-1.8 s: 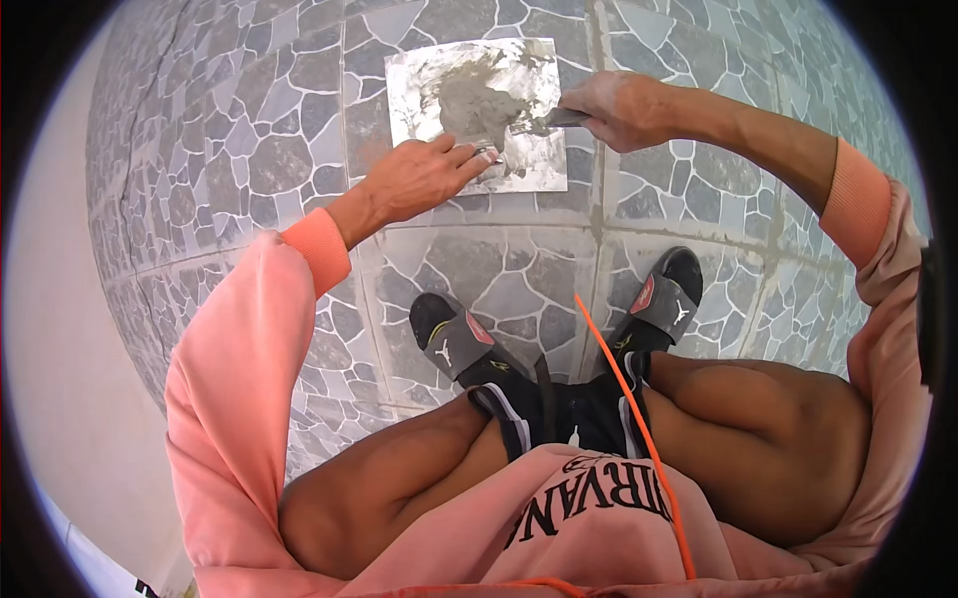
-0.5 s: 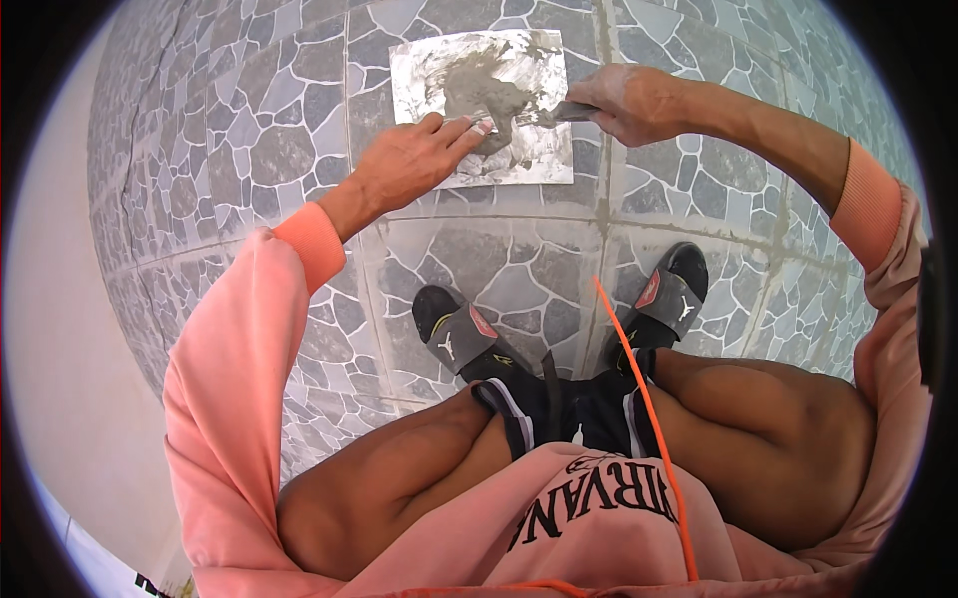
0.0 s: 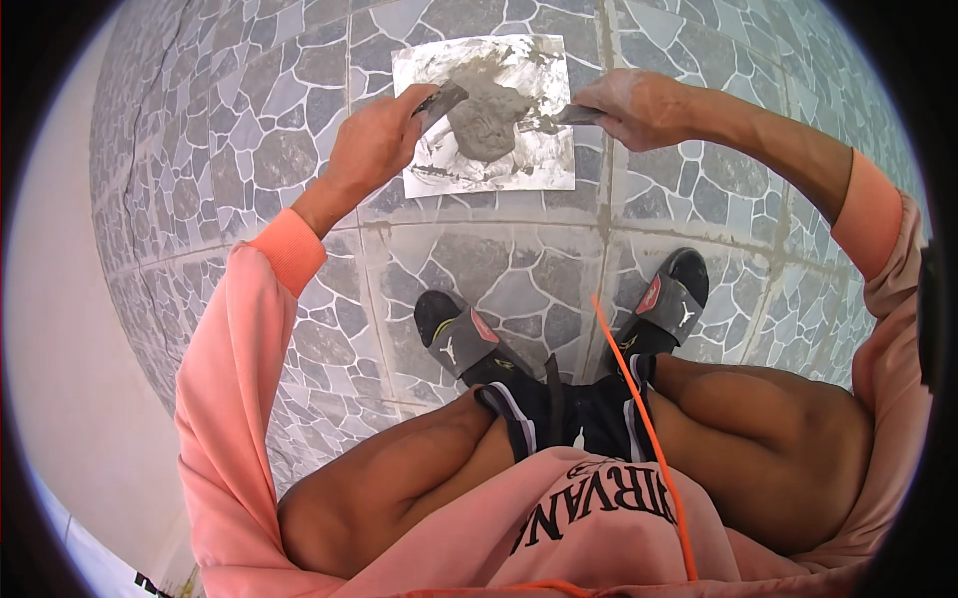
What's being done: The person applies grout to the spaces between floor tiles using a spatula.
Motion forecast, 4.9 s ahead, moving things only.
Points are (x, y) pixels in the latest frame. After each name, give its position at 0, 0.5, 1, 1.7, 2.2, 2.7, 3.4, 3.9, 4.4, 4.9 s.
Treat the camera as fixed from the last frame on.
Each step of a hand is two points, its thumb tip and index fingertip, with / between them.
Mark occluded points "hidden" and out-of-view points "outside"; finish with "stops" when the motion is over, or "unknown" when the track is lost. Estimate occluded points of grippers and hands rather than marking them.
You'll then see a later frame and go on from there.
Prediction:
square metal scraper blade: (442, 102) (405, 91) (432, 89) (466, 122) (416, 159) (464, 140) (454, 105) (398, 37) outside outside
pink rubber grout spreader: (578, 115) (576, 112) (574, 112) (578, 107) (585, 107) (574, 104) (575, 100) (516, 88) outside outside
left hand: (420, 128)/(433, 96) (386, 77)/(389, 66) (437, 75)/(449, 63) (443, 160)/(456, 136) (398, 157)/(386, 146) (446, 139)/(434, 126) (428, 111)/(417, 100) (358, 68)/(335, 52) unknown
right hand: (606, 118)/(589, 113) (605, 115)/(594, 111) (602, 114)/(588, 109) (606, 109)/(594, 104) (613, 109)/(601, 103) (601, 108)/(587, 102) (584, 91)/(581, 93) (542, 80)/(529, 85) outside unknown

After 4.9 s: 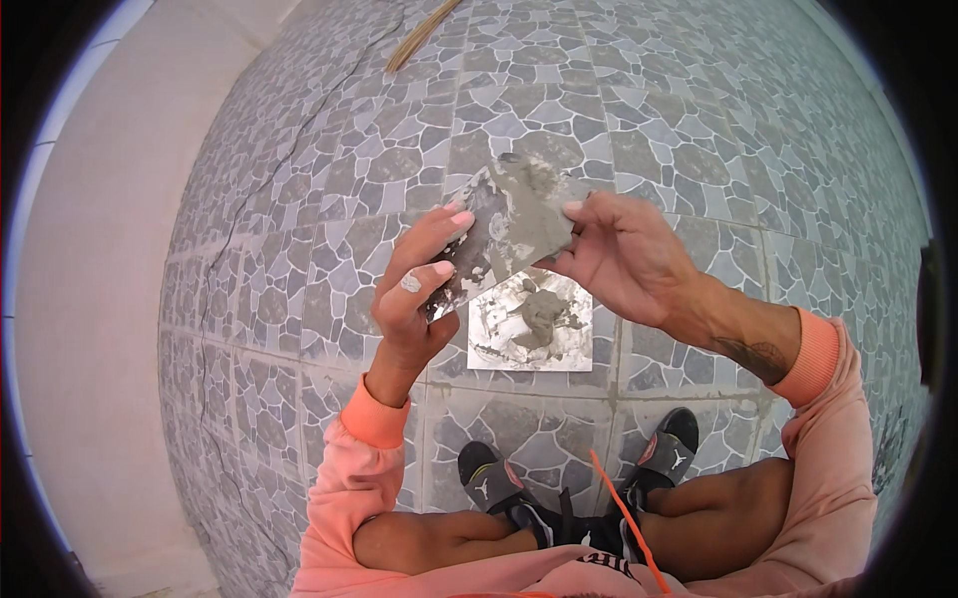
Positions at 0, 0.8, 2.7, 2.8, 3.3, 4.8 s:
square metal scraper blade: (486, 235) (473, 217) (471, 256) (463, 257) (424, 186) (464, 213)
pink rubber grout spreader: (551, 221) (533, 225) (536, 236) (538, 226) (531, 231) (525, 188)
left hand: (433, 258)/(443, 259) (424, 252)/(441, 228) (449, 237)/(466, 223) (442, 243)/(457, 229) (402, 227)/(371, 209) (433, 258)/(437, 231)
right hand: (578, 208)/(536, 201) (579, 213)/(532, 205) (568, 227)/(536, 226) (578, 211)/(547, 208) (569, 231)/(550, 224) (566, 187)/(532, 181)

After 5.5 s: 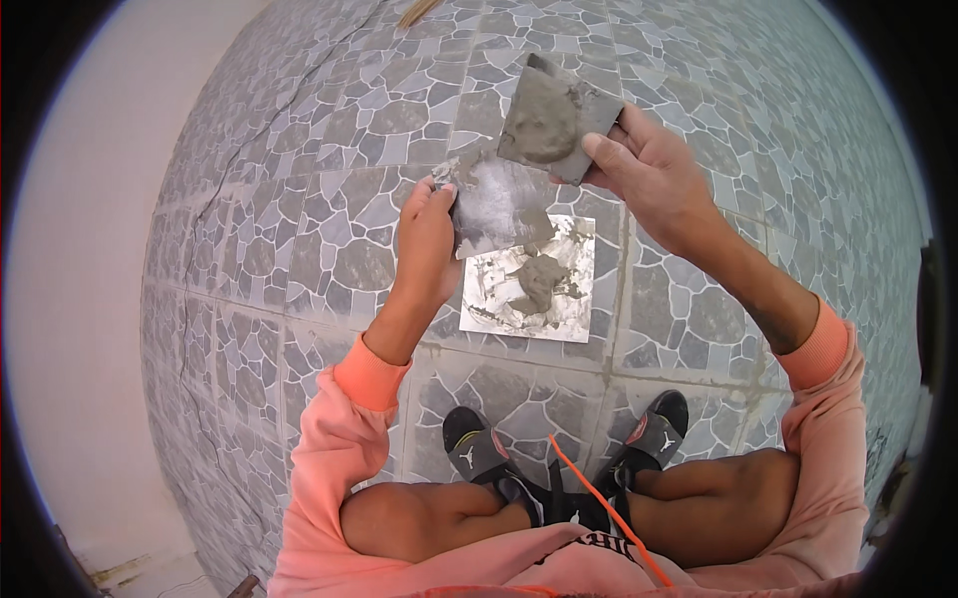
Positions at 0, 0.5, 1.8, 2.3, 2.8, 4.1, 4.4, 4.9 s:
square metal scraper blade: (495, 203) (504, 196) (496, 167) (488, 167) (503, 186) (506, 170) (503, 178) (511, 172)
pink rubber grout spreader: (557, 120) (510, 160) (558, 142) (597, 142) (599, 155) (550, 158) (551, 169) (601, 181)
left hand: (447, 189)/(455, 179) (460, 172)/(479, 167) (448, 160)/(435, 139) (438, 160)/(431, 139) (463, 175)/(453, 154) (461, 170)/(472, 154) (460, 175)/(467, 157) (462, 170)/(452, 154)
right hand: (591, 143)/(573, 121) (566, 180)/(515, 129) (600, 164)/(558, 132) (632, 172)/(606, 142) (638, 159)/(607, 140) (584, 195)/(537, 143) (584, 197)/(543, 153) (631, 207)/(609, 179)

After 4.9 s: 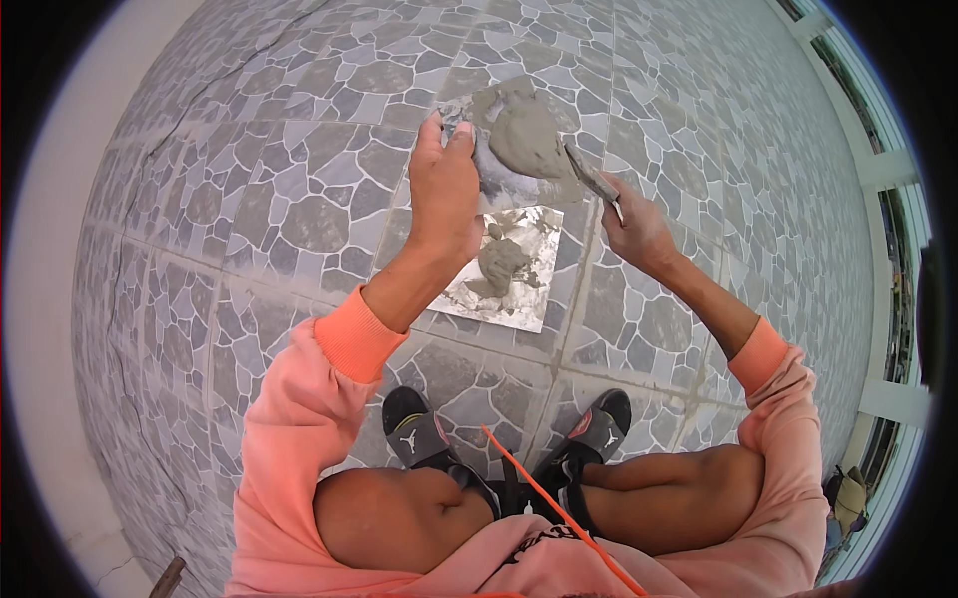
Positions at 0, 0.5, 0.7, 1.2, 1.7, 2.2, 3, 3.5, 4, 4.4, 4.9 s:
square metal scraper blade: (513, 145) (489, 160) (478, 162) (475, 189) (532, 219) (541, 236) (471, 246) (514, 242) (529, 224) stops
pink rubber grout spreader: (591, 175) (601, 179) (612, 180) (708, 194) (620, 243) (600, 257) (618, 182) (610, 190) (653, 201) (650, 198) (669, 206)
left hand: (466, 131)/(452, 115) (449, 138)/(458, 122) (442, 142)/(446, 124) (457, 157)/(461, 144) (522, 182)/(522, 175) (540, 199)/(537, 191) (458, 205)/(454, 197) (503, 198)/(494, 191) (519, 179)/(513, 174) (524, 178)/(525, 175) (517, 180)/(516, 176)
right hand: (616, 205)/(600, 174) (630, 199)/(608, 175) (646, 183)/(615, 173) (735, 212)/(712, 188) (657, 259)/(637, 236) (644, 276)/(617, 256) (630, 197)/(627, 190) (628, 199)/(622, 192) (661, 211)/(654, 202) (661, 223)/(655, 212) (667, 213)/(670, 210)

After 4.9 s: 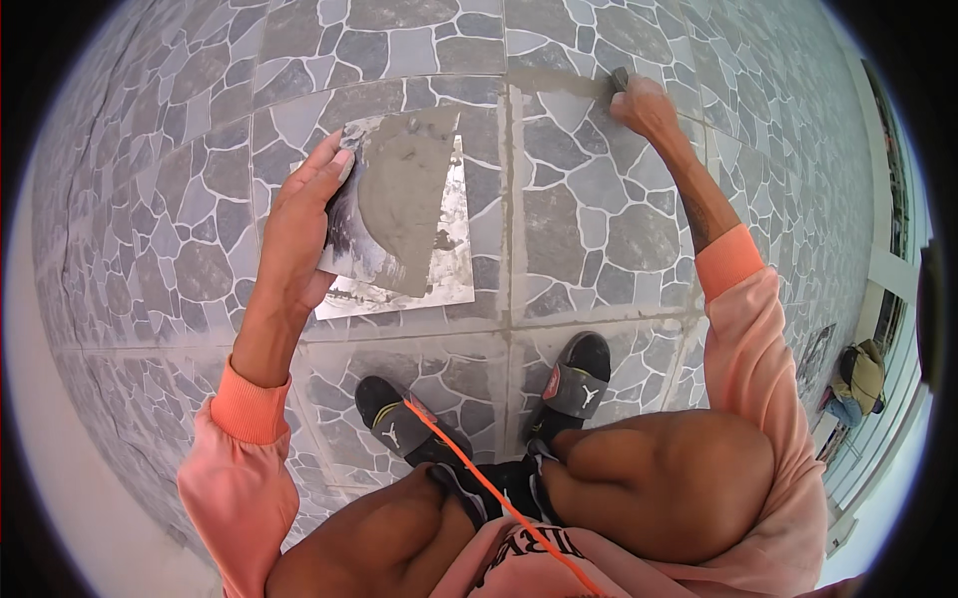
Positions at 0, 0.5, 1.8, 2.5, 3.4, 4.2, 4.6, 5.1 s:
square metal scraper blade: (389, 199) (386, 194) (440, 172) (448, 170) (404, 201) (419, 204) (415, 206) (409, 208)
pink rubber grout spreader: (620, 81) (508, 82) (625, 84) (546, 137) (693, 102) (685, 108) (704, 109) (723, 128)
left hand: (341, 156)/(354, 135) (342, 153)/(352, 134) (412, 131)/(413, 115) (413, 131)/(419, 118) (369, 164)/(374, 150) (393, 156)/(389, 147) unknown
right hand: (618, 90)/(621, 85) (531, 83)/(536, 78) (640, 101)/(624, 85) (605, 147)/(569, 115) (712, 111)/(698, 94) (700, 124)/(685, 107) (717, 131)/(706, 118) (724, 127)/(724, 125)

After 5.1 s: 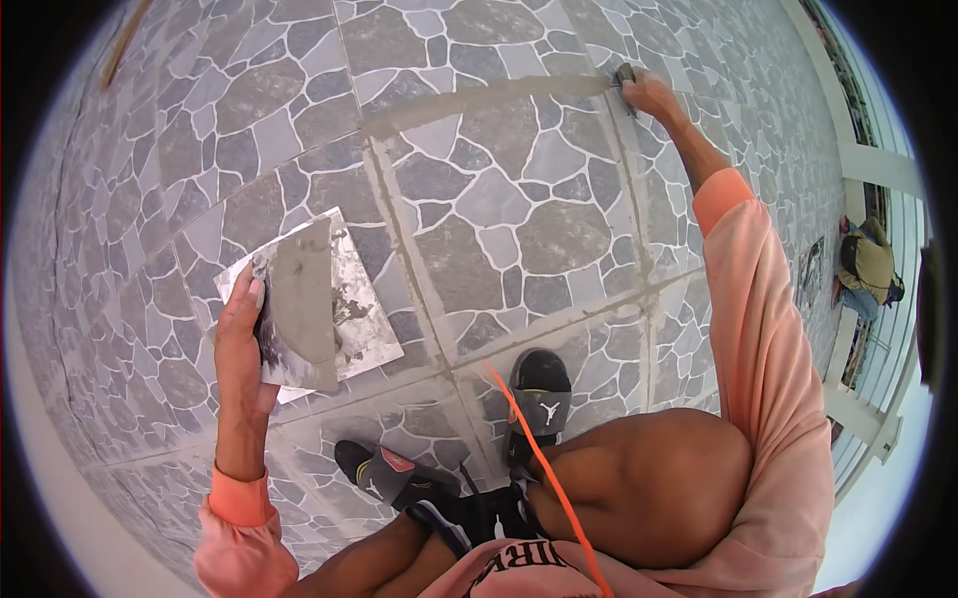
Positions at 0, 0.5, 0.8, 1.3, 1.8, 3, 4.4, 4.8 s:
square metal scraper blade: (296, 306) (284, 303) (262, 317) (251, 292) (272, 310) (524, 212) (551, 172) (566, 168)
pink rubber grout spreader: (626, 82) (464, 87) (346, 136) (357, 211) (418, 228) (612, 93) (627, 185) (669, 159)
left hand: (254, 282)/(266, 260) (238, 285)/(249, 258) (219, 305)/(232, 273) (212, 304)/(226, 273) (232, 295)/(251, 262) (504, 160)/(491, 140) (539, 140)/(526, 123) (544, 139)/(528, 121)
right hand: (626, 81)/(627, 79) (463, 92)/(474, 88) (344, 136)/(353, 129) (385, 204)/(360, 189) (461, 219)/(412, 203) (609, 95)/(611, 88) (648, 225)/(639, 195) (682, 184)/(675, 160)

